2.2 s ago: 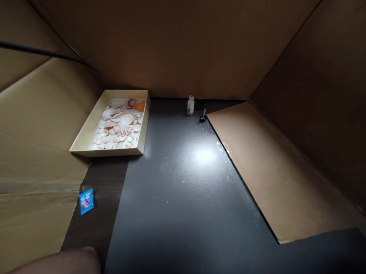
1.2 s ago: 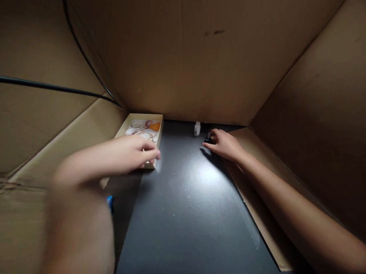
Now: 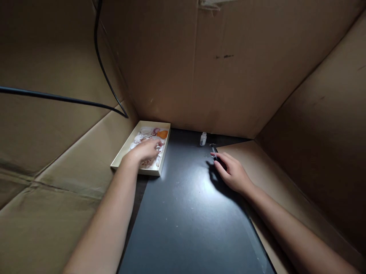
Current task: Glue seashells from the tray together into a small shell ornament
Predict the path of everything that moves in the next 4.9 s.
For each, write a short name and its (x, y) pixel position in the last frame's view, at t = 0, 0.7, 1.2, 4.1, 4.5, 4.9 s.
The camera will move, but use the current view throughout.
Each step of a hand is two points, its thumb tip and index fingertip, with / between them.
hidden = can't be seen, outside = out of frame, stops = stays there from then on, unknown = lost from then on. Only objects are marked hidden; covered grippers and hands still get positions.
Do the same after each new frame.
black glue cap with brush: (216, 156) (215, 157) (214, 157) (209, 158) (210, 156) (210, 161)
small round white seashell: hidden hidden hidden hidden (197, 185) (199, 158)
left hand: (157, 152)/(160, 148) (149, 151)/(156, 147) (153, 149)/(155, 148) unknown

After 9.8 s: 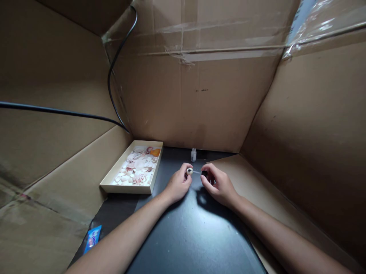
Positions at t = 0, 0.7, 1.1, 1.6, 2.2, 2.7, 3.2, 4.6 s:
left hand: (191, 176)/(193, 170) (189, 174)/(191, 167) (189, 172)/(190, 167) (190, 173)/(190, 169) (191, 172)/(189, 175) stops

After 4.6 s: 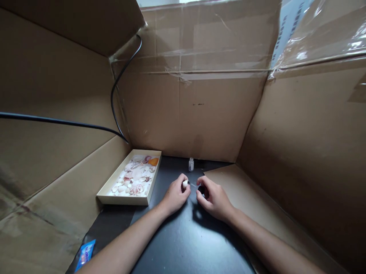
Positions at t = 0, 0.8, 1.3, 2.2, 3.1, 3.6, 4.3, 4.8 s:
small round white seashell: (185, 183) (185, 183) (185, 184) (184, 183) (184, 182) (184, 183) (144, 176) (146, 178)
left hand: (189, 186)/(188, 186) (188, 187)/(189, 186) (189, 187)/(190, 186) (187, 189)/(188, 183) (187, 189)/(188, 184) (186, 189)/(188, 183) (143, 181)/(145, 170) (137, 184)/(140, 172)

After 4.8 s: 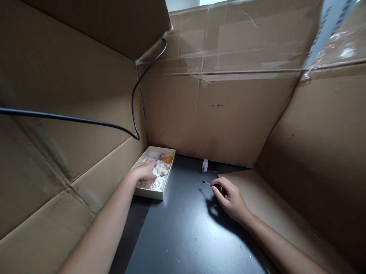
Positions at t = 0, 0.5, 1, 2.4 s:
left hand: (153, 178)/(156, 168) (158, 173)/(158, 166) (154, 172)/(158, 169) (177, 176)/(178, 171)

